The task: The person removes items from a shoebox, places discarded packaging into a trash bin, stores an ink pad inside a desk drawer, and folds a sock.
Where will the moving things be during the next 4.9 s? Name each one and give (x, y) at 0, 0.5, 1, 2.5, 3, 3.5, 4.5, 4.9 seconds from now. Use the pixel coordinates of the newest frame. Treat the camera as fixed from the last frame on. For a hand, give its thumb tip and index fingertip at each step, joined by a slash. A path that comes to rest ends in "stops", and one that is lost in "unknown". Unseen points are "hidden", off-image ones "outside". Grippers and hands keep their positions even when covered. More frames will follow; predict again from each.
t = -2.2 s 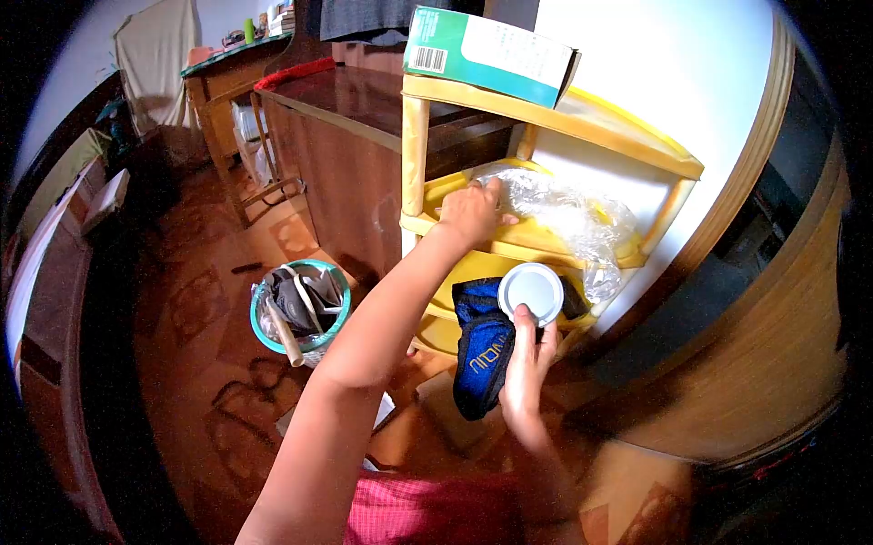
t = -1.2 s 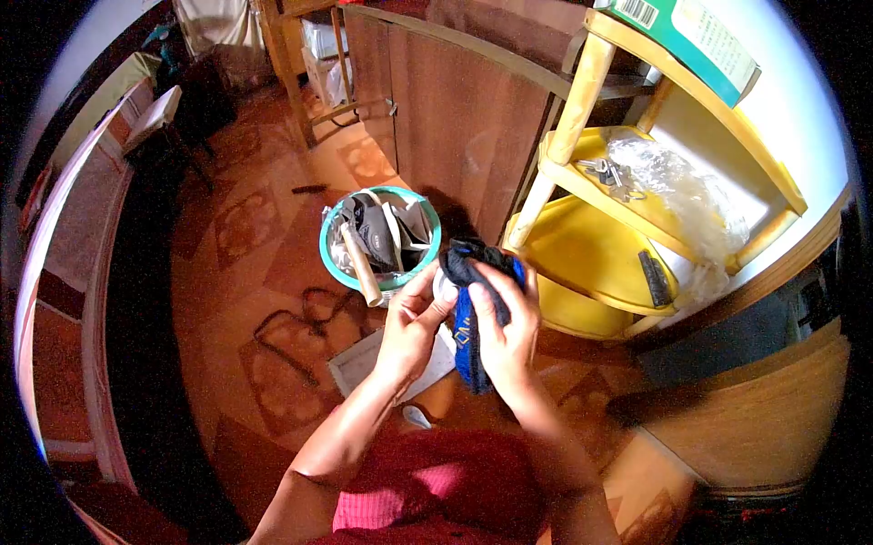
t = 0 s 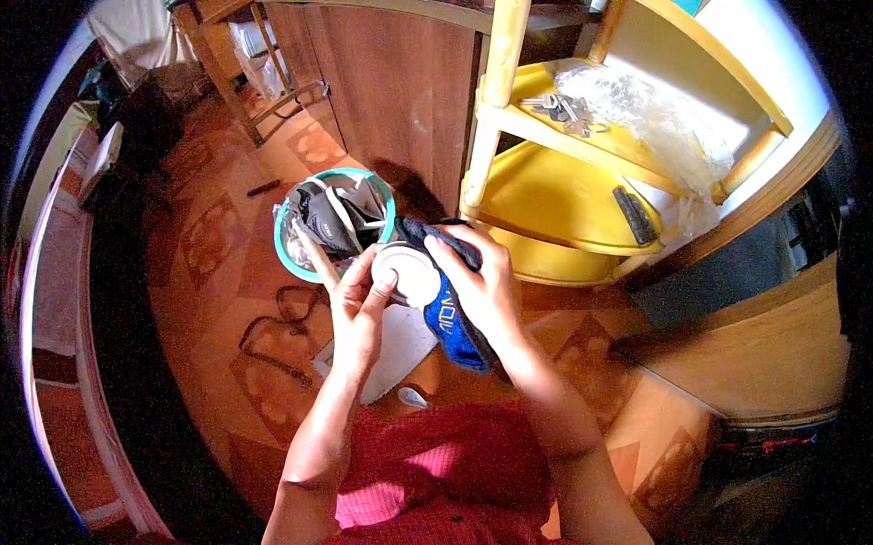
round red ink pad tin: (405, 275) (378, 256) (413, 275) (375, 254) (390, 256) (391, 258) (393, 262) (385, 250)
blue and black sock: (454, 300) (428, 307) (458, 303) (428, 275) (435, 300) (372, 272) (558, 220) (525, 212)
left hand: (393, 271)/(391, 243) (364, 258)/(368, 236) (411, 278)/(369, 241) (419, 294)/(367, 221) (352, 265)/(387, 217) (371, 269)/(401, 263) (341, 251)/(395, 231) (410, 275)/(378, 219)
right hand: (432, 247)/(435, 241) (420, 269)/(425, 253) (432, 274)/(436, 250) (424, 271)/(415, 245) (451, 228)/(445, 216) (384, 277)/(378, 262) (482, 199)/(486, 172) (424, 283)/(412, 233)

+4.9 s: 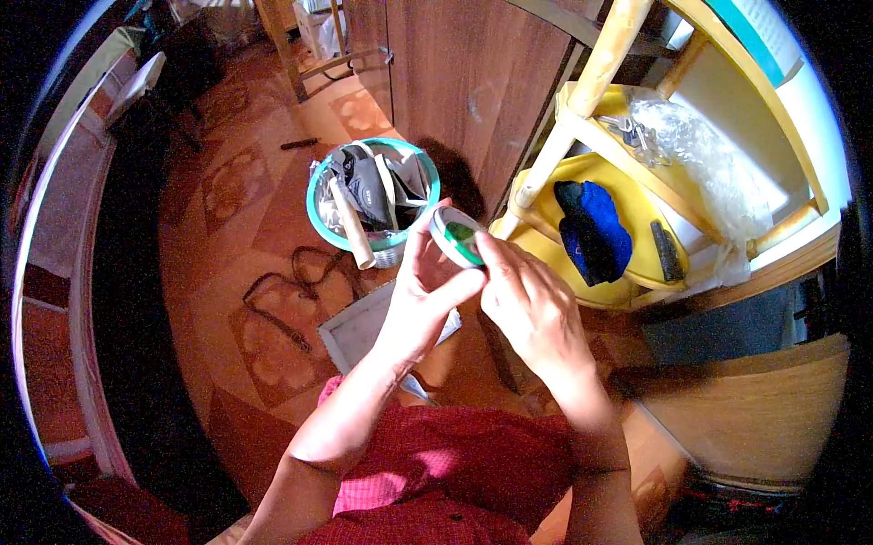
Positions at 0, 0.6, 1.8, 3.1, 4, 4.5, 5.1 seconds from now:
left hand: (481, 274)/(449, 205) (492, 282)/(446, 213) (485, 286)/(437, 207) (492, 291)/(441, 211) (480, 282)/(420, 193) (480, 287)/(422, 201) (483, 283)/(437, 197)
right hand: (488, 284)/(491, 232) (496, 289)/(499, 242) (485, 293)/(482, 242) (494, 288)/(491, 250) (489, 286)/(479, 237) (486, 287)/(478, 239) (486, 276)/(477, 224)

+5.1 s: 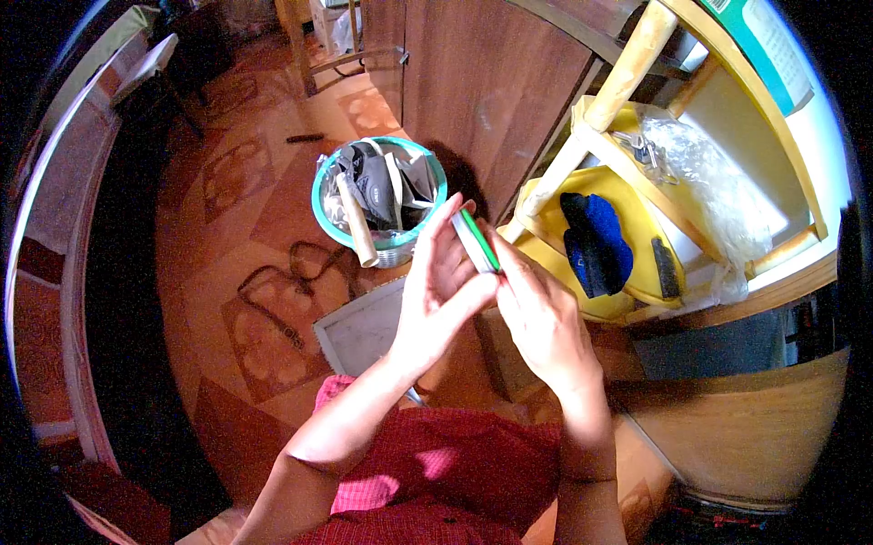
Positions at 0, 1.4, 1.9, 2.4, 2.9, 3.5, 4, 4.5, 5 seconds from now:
round red ink pad tin: (472, 243) (455, 247) (452, 245) (395, 214) (282, 248) (309, 237) (356, 224) (339, 233) (377, 259)
round green tin lid: (480, 238) (487, 341) (589, 333) (529, 345) (420, 285) (400, 243) (379, 198) (348, 232) (379, 264)
left hand: (500, 290)/(457, 200) (406, 241)/(471, 198) (399, 233)/(468, 199) (330, 212)/(402, 184) (254, 258)/(290, 236) (280, 243)/(315, 222) (306, 229)/(357, 201) (317, 258)/(349, 199) (348, 261)/(382, 222)
right hand: (500, 282)/(497, 230) (508, 311)/(467, 258) (577, 289)/(507, 230) (519, 310)/(508, 223) (423, 262)/(409, 198) (411, 232)/(387, 186) (400, 220)/(396, 185) (370, 273)/(346, 240) (396, 248)/(405, 229)

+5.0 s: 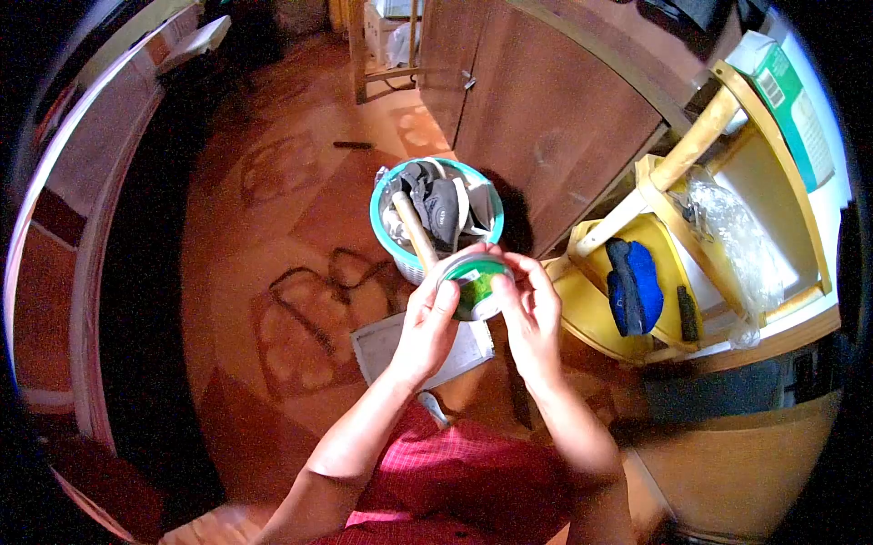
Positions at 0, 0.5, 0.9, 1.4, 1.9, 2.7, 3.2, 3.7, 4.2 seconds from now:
round red ink pad tin: (473, 283) (509, 293) (510, 275) (492, 190) hidden hidden hidden hidden hidden
round green tin lid: (475, 289) (505, 297) (513, 279) (491, 197) hidden hidden hidden hidden hidden
blue and black sock: (633, 286) (632, 280) (585, 329) (547, 222) hidden hidden hidden hidden outside
left hand: (454, 283)/(476, 247) (514, 309)/(504, 256) (520, 296)/(518, 250) (515, 212)/(493, 175) unknown
right hand: (497, 276)/(500, 258) (635, 278)/(670, 272) (627, 303)/(610, 303) (565, 191)/(558, 195) unknown

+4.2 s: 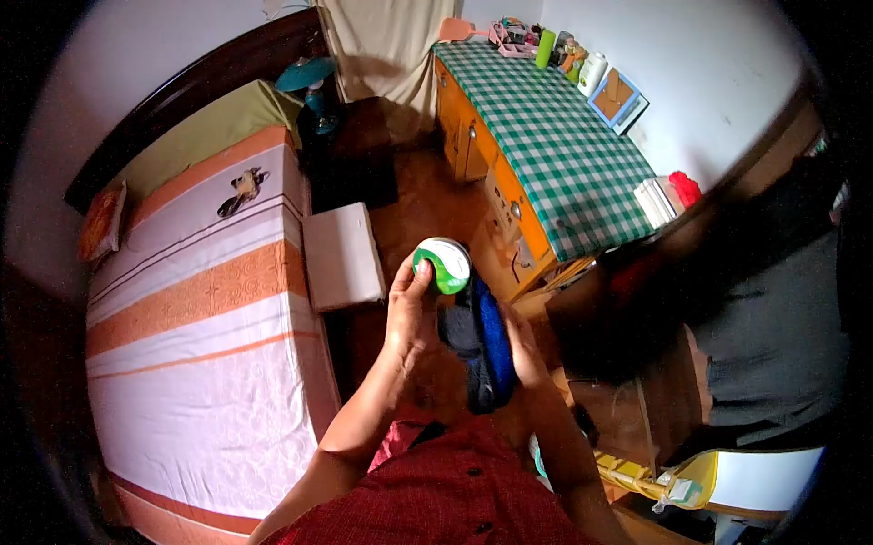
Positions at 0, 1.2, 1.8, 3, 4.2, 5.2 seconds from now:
round red ink pad tin: (442, 266) (503, 148) (503, 146) (456, 117) (475, 135) hidden
round green tin lid: (442, 266) (503, 148) (503, 145) (456, 117) (475, 135) hidden
blue and black sock: (479, 341) (501, 156) (497, 149) (476, 154) (516, 149) (511, 139)
wooden desk drawer: (518, 208) (518, 208) (476, 144) (452, 110) (459, 144) (472, 170)
left hand: (428, 263)/(435, 252) (476, 156)/(483, 158) (468, 146)/(480, 148) (448, 109)/(444, 109) (434, 131)/(437, 136) (468, 147)/(465, 148)
right hand: (504, 306)/(485, 304) (504, 140)/(504, 149) (503, 135)/(503, 142) (475, 139)/(477, 147) (521, 140)/(508, 137) (512, 131)/(504, 134)

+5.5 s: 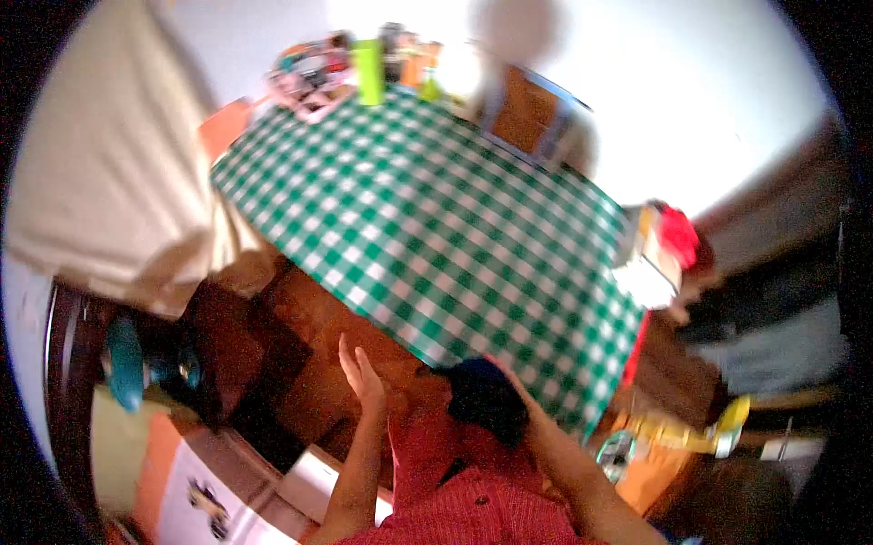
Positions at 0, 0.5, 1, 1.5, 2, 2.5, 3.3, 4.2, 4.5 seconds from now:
blue and black sock: (484, 399) (597, 490) outside (627, 541) (660, 534) (696, 510) (676, 507) (647, 475) (650, 458)
wooden desk drawer: (392, 331) (433, 370) (489, 420) (489, 420) hidden hidden hidden hidden hidden
left hand: (361, 345)/(344, 332) (591, 492)/(593, 473) outside/(604, 541) (648, 509)/(643, 510) (649, 499)/(647, 495) (686, 506)/(684, 505) (667, 510)/(662, 509) (639, 489)/(634, 486) (602, 476)/(601, 472)
right hand: (482, 356)/(458, 364) (629, 483)/(618, 465) outside outside (684, 542)/(680, 539) (709, 517)/(707, 508) (687, 499)/(690, 494) (657, 469)/(649, 467) (660, 452)/(655, 448)

